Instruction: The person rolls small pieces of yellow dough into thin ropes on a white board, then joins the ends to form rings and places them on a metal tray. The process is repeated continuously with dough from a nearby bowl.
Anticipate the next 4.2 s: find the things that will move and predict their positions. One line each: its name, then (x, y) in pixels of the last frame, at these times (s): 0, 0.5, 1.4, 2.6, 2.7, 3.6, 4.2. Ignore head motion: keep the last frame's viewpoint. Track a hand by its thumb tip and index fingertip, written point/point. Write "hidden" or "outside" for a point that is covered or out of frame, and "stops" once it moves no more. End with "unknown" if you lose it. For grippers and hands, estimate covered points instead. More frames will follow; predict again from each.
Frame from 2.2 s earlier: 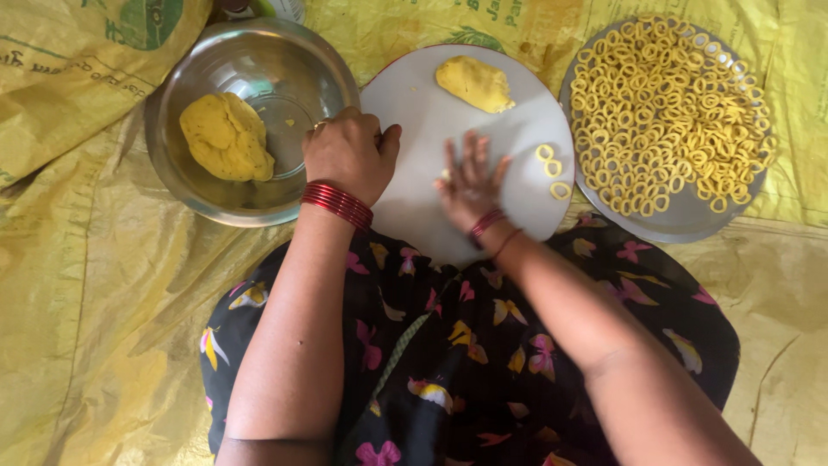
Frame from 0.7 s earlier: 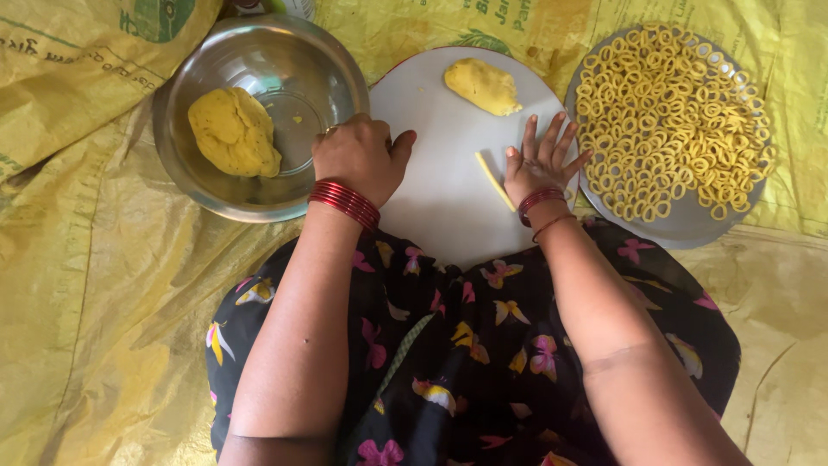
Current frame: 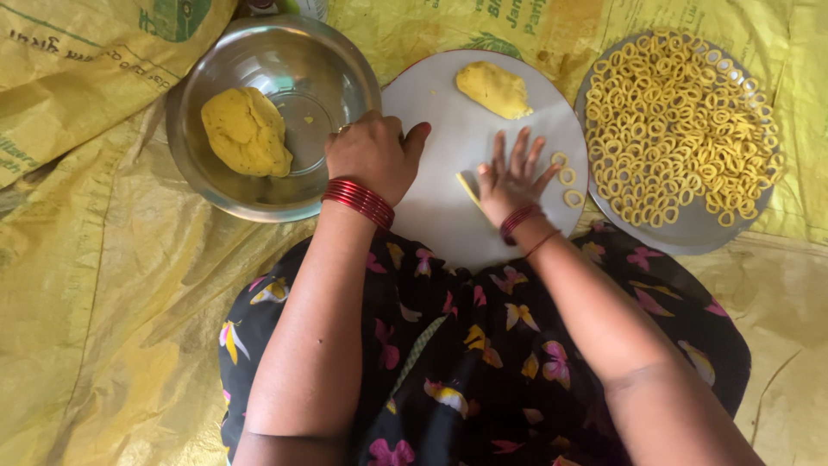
thin yellow dough rope: (471, 192) (463, 188) (450, 182) (468, 173) (489, 167) (476, 206) (459, 184)
right hand: (479, 163)/(501, 131) (411, 192)/(423, 182) (440, 189)/(445, 146) (448, 191)/(464, 155) (483, 163)/(502, 128) (480, 150)/(501, 110) (457, 163)/(469, 120)

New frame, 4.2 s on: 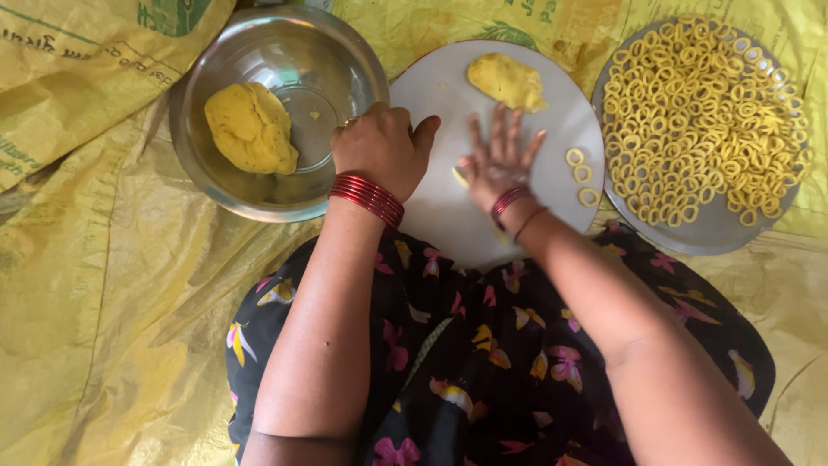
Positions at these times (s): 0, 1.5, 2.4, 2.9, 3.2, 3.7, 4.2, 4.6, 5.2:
thin yellow dough rope: (463, 179) (502, 186) (486, 170) (494, 172) (446, 179) (517, 173) (461, 176) (482, 163) (477, 160)
right hand: (461, 157)/(473, 112) (484, 146)/(495, 103) (487, 186)/(486, 141) (497, 184)/(498, 140) (438, 249)/(426, 208) (532, 153)/(542, 110) (448, 206)/(450, 159) (484, 166)/(498, 125) (463, 197)/(488, 150)

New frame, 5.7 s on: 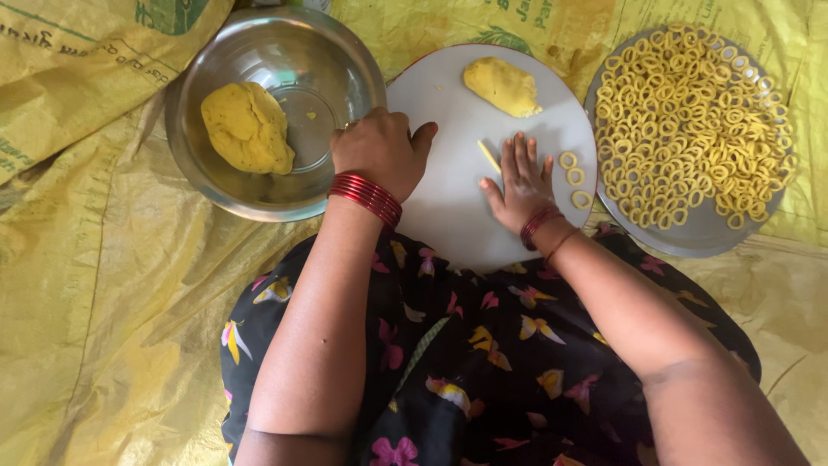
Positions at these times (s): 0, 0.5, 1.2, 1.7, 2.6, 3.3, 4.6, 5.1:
thin yellow dough rope: (492, 159) (497, 158) (505, 155) (495, 189) (507, 182) (458, 174) (510, 177) (516, 168)
right hand: (482, 178)/(509, 138) (427, 207)/(454, 163) (491, 158)/(526, 122) (528, 131)/(558, 100) (513, 140)/(540, 104) (447, 225)/(447, 180) (517, 185)/(517, 142) (516, 155)/(527, 117)

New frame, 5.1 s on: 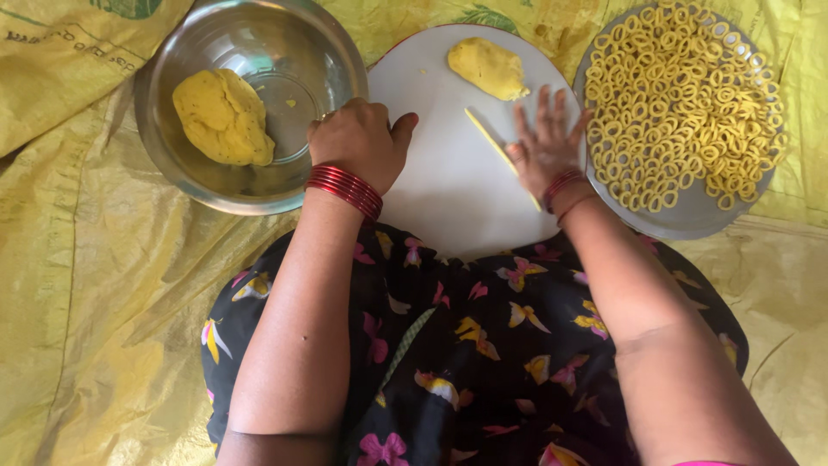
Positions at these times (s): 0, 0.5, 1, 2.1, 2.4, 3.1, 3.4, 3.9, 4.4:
thin yellow dough rope: (502, 154) (441, 146) (492, 132) (523, 247) (602, 316) (746, 411) stops
small yellow dough piece: hidden hidden hidden hidden hidden (460, 170) (468, 168) (474, 182) (465, 175)
left hand: (413, 119)/(381, 141) (411, 120)/(380, 140) (412, 119)/(380, 141) (433, 171)/(437, 161) (459, 172)/(450, 164) (453, 145)/(455, 147) (459, 154)/(460, 156) (468, 168)/(464, 171) (469, 162)/(466, 164)
right hand: (505, 141)/(515, 100) (430, 208)/(425, 163) (485, 150)/(509, 104) (501, 168)/(507, 135) (463, 189)/(459, 145) (481, 184)/(465, 165) (486, 168)/(482, 161) (489, 177)/(497, 151) (503, 178)/(527, 127)

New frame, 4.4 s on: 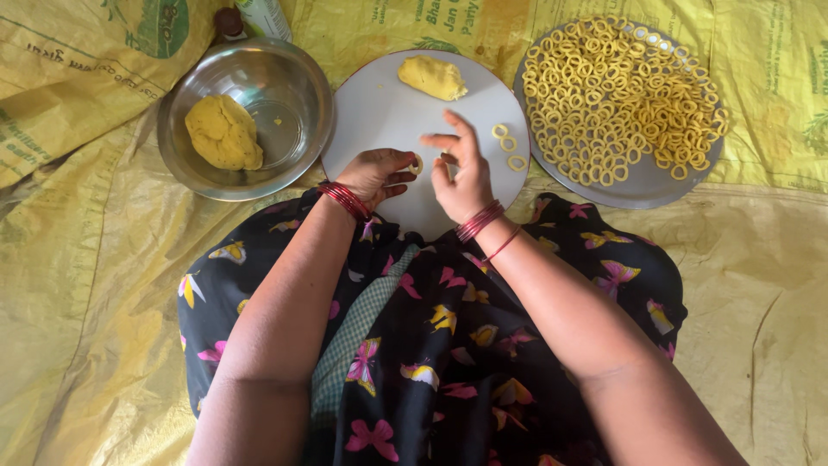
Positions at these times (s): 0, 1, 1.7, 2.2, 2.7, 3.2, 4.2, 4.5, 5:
small yellow dough piece: (415, 164) (420, 158) (417, 166) (420, 162) (423, 161) (419, 160) (515, 138) stops
left hand: (413, 151)/(418, 158) (415, 157)/(417, 163) (413, 147)/(419, 163) (411, 152)/(418, 161) (411, 151)/(420, 160) (409, 143)/(419, 155) (397, 134)/(404, 153) (399, 137)/(408, 155) (406, 146)/(413, 160)
right hand: (441, 160)/(449, 114) (430, 162)/(428, 151) (433, 165)/(426, 156) (436, 158)/(424, 153) (438, 155)/(432, 159) (435, 159)/(426, 151) (508, 125)/(522, 121) (511, 107)/(512, 109) (440, 160)/(446, 156)

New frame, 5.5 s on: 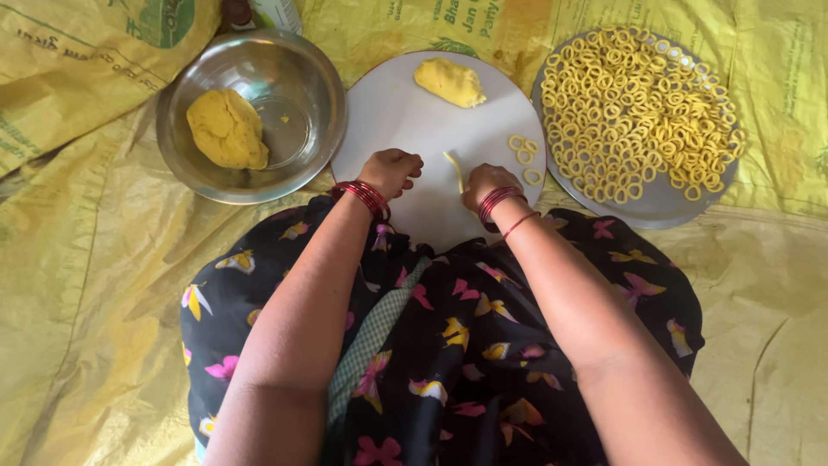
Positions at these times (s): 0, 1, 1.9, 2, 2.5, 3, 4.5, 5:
thin yellow dough rope: (459, 175) (461, 164) (472, 164) (470, 163) (474, 164) (479, 152) (474, 170) (472, 165)
left hand: (420, 157)/(420, 168) (430, 186)/(433, 194) (430, 181)/(440, 196) (432, 188)/(435, 195) (434, 196)/(441, 197) (429, 173)/(426, 176) (424, 163)/(430, 162) (426, 165)/(430, 172)
right hand: (463, 195)/(473, 190) (471, 150)/(465, 141) (468, 147)/(463, 140) (466, 147)/(460, 140) (464, 150)/(457, 142) (467, 147)/(465, 138) (433, 179)/(433, 170) (436, 167)/(441, 160)

